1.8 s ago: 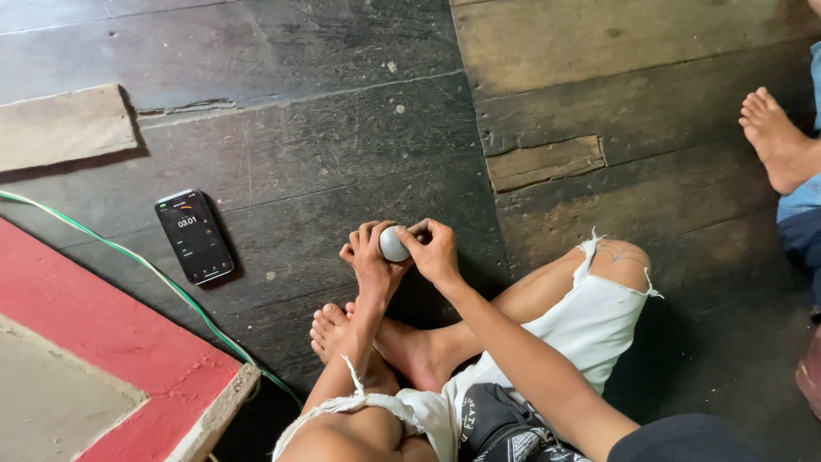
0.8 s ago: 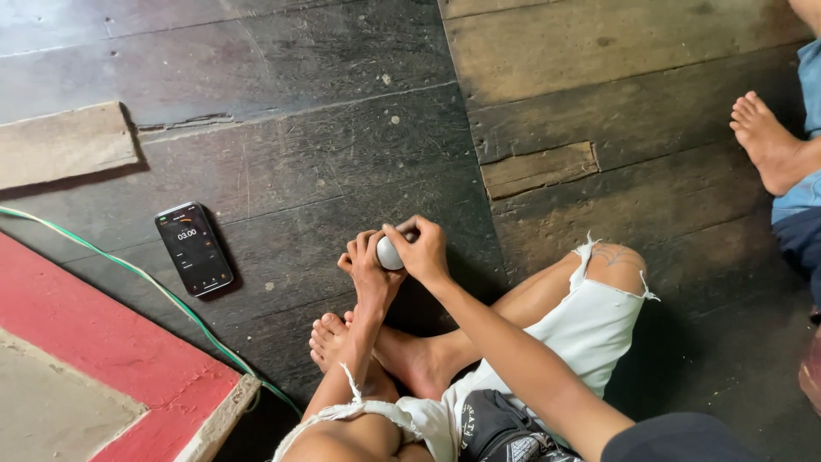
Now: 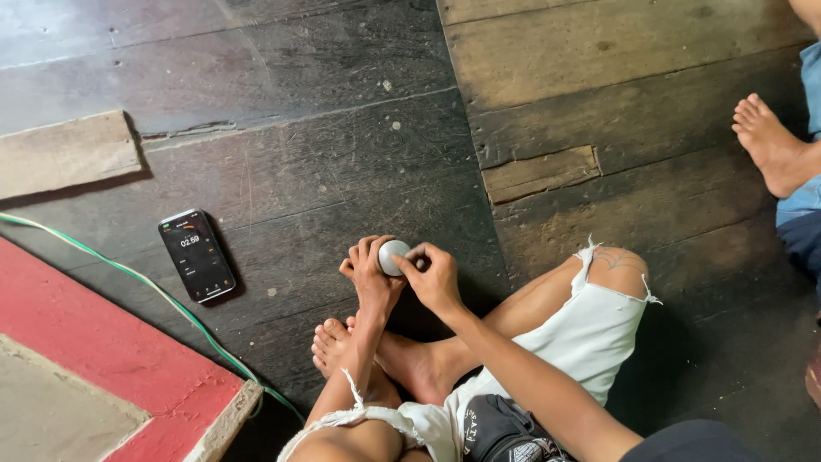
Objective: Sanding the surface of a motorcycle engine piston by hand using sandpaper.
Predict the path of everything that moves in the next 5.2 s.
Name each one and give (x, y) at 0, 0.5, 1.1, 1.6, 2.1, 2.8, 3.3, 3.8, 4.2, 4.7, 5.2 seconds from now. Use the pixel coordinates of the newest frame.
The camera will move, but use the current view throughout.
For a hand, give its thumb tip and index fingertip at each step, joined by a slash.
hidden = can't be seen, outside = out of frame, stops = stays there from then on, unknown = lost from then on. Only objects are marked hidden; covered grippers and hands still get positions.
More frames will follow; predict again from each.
gray metal engine piston: (394, 258) (390, 252) (388, 255) (400, 251) (392, 255) (393, 224) (439, 246) (566, 310) (623, 336) (614, 282) (426, 192)
small dark piece of sandpaper: (419, 262) (412, 254) (415, 261) (425, 254) (433, 241) (431, 218) hidden hidden hidden hidden hidden
left hand: (402, 268)/(394, 240) (397, 267)/(389, 235) (399, 264)/(384, 236) (407, 284)/(395, 233) (405, 280)/(382, 234) (408, 247)/(392, 206) (414, 293)/(373, 227) (396, 444)/(369, 431) (475, 379)/(471, 267) (609, 299)/(607, 233) (450, 216)/(427, 163)
right hand: (391, 261)/(405, 263) (386, 254)/(401, 255) (392, 261)/(408, 266) (400, 254)/(414, 255) (417, 246)/(428, 239) (402, 247)/(408, 210) (435, 273)/(443, 211) (545, 329)/(574, 310) (612, 350)/(661, 323) (649, 378)/(653, 266) (431, 250)/(420, 162)

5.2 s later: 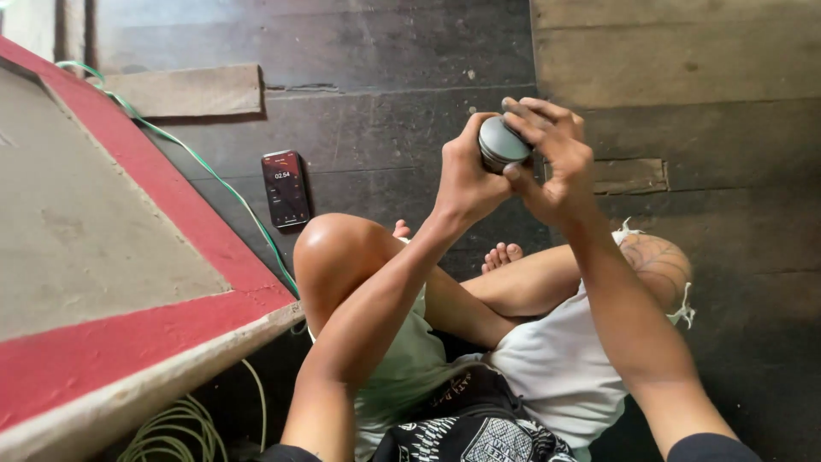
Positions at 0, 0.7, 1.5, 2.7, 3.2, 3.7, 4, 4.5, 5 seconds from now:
gray metal engine piston: (503, 142) (491, 160) (490, 168) (487, 167) (481, 175) (483, 173) (485, 164) (490, 172) (477, 162)
left hand: (519, 176)/(508, 124) (516, 188)/(498, 134) (517, 188)/(496, 138) (514, 185)/(505, 152) (464, 141)/(504, 149) (460, 145)/(495, 144) (462, 144)/(494, 134) (516, 195)/(509, 148) (504, 182)/(486, 136)
right hand: (498, 177)/(503, 113) (494, 204)/(480, 151) (499, 196)/(489, 160) (525, 169)/(506, 156) (497, 195)/(484, 148) (489, 203)/(477, 173) (503, 177)/(492, 150) (521, 156)/(517, 144) (506, 163)/(501, 151)

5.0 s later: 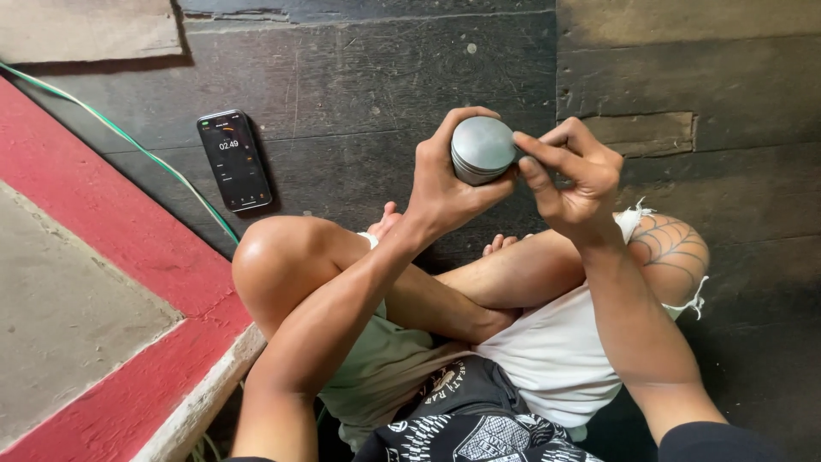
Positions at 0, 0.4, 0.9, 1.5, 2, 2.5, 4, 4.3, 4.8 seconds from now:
gray metal engine piston: (482, 150) (483, 148) (477, 148) (482, 151) (481, 151) (482, 152) (492, 167) (466, 149) (482, 164)
small dark piece of sandpaper: hidden hidden hidden (518, 152) (519, 150) (516, 144) (506, 150) (494, 157) (505, 149)
left hand: (514, 176)/(496, 117) (513, 174)/(499, 114) (504, 175)/(493, 116) (503, 179)/(496, 121) (499, 175)/(490, 120) (496, 178)/(492, 124) (508, 183)/(500, 129) (490, 175)/(474, 118) (502, 186)/(494, 131)
right hand: (520, 157)/(514, 139) (512, 175)/(506, 155) (503, 175)/(500, 153) (503, 163)/(508, 149) (506, 152)/(513, 150) (496, 161)/(507, 135) (510, 129)/(490, 152) (495, 137)/(468, 147) (514, 129)/(480, 152)

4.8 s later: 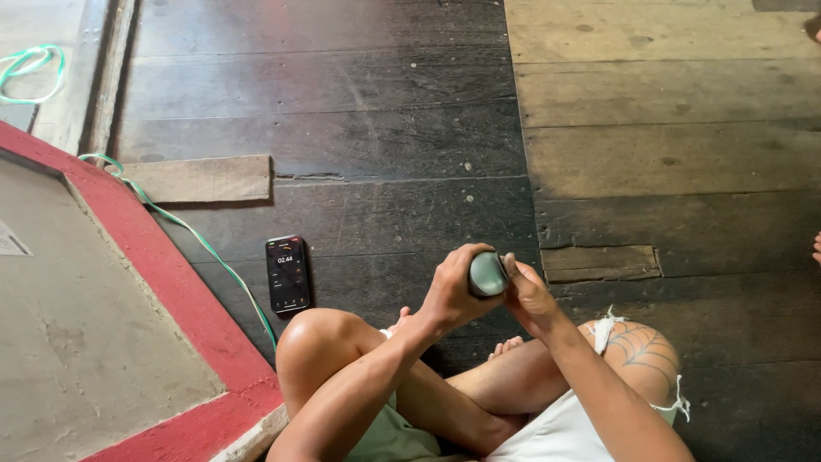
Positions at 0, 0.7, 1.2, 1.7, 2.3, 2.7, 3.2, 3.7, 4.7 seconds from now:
gray metal engine piston: (486, 275) (480, 266) (482, 264) (477, 260) stops
left hand: (505, 293)/(492, 250) (497, 287)/(485, 242) (502, 292)/(487, 238) (497, 270)/(485, 239) (501, 272)/(484, 240) (500, 269)/(483, 240) (489, 259)/(476, 237) (489, 264)/(475, 238) (497, 262)/(478, 234)
right hand: (509, 249)/(485, 267) (508, 251)/(484, 266) (513, 248)/(487, 262) (499, 254)/(492, 271) (507, 248)/(487, 262) (504, 246)/(488, 264) (488, 259)/(486, 267) (492, 255)/(487, 267) (497, 255)/(489, 268)

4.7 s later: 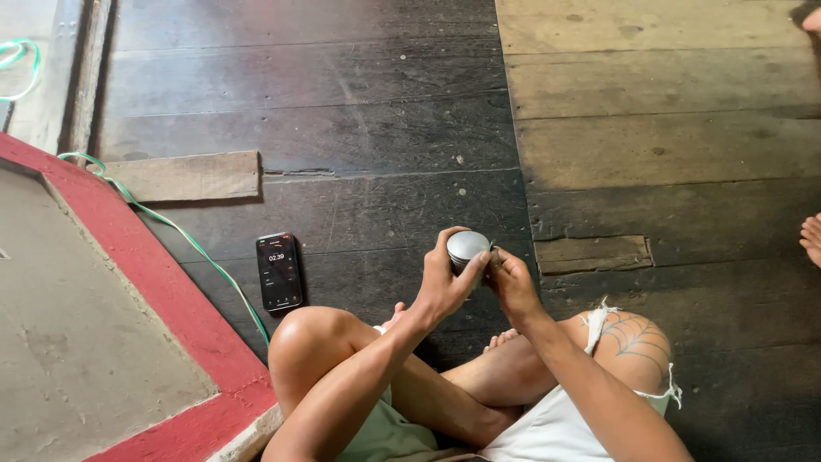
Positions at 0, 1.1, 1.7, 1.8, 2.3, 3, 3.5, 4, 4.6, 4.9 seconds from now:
gray metal engine piston: (467, 253) (466, 256) (480, 257) (478, 257) (460, 255) (467, 260) (457, 249) (459, 250) (485, 264) (470, 256)
left hand: (490, 256)/(470, 229) (483, 248)/(472, 233) (502, 265)/(481, 236) (502, 267)/(480, 235) (467, 241)/(464, 230) (476, 249)/(468, 232) (487, 257)/(454, 221) (484, 252)/(459, 226) (505, 305)/(477, 236) (489, 284)/(464, 223)
right hand: (489, 249)/(481, 262) (486, 249)/(480, 263) (507, 241)/(491, 266) (504, 236)/(484, 260) (474, 261)/(468, 258) (487, 243)/(475, 260) (472, 262)/(469, 255) (478, 255)/(471, 257) (504, 236)/(488, 257) (472, 264)/(477, 259)

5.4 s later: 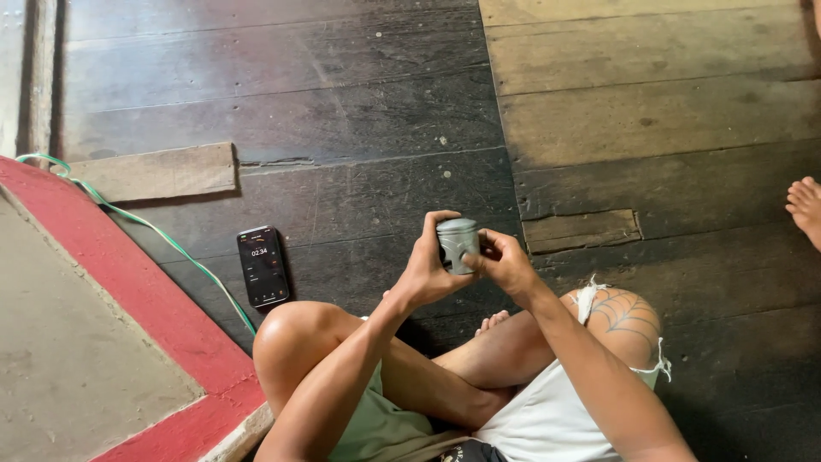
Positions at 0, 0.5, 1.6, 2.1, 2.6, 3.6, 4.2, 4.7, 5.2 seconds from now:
small dark piece of sandpaper: (484, 246) (484, 249) (488, 249) (477, 243) (477, 254) (486, 248) (498, 243) (478, 255) (464, 261)
left hand: (479, 274)/(458, 215) (480, 277)/(460, 221) (482, 279)/(460, 223) (467, 263)/(445, 215) (462, 274)/(449, 222) (480, 265)/(450, 214) (480, 265)/(441, 211) (465, 259)/(435, 208) (460, 267)/(441, 213)
right hand: (451, 255)/(461, 249) (455, 249)/(467, 260) (461, 242)/(473, 266) (466, 232)/(460, 245) (473, 234)/(464, 251) (480, 229)/(476, 245) (498, 229)/(498, 233) (477, 259)/(485, 252) (460, 259)/(471, 258)

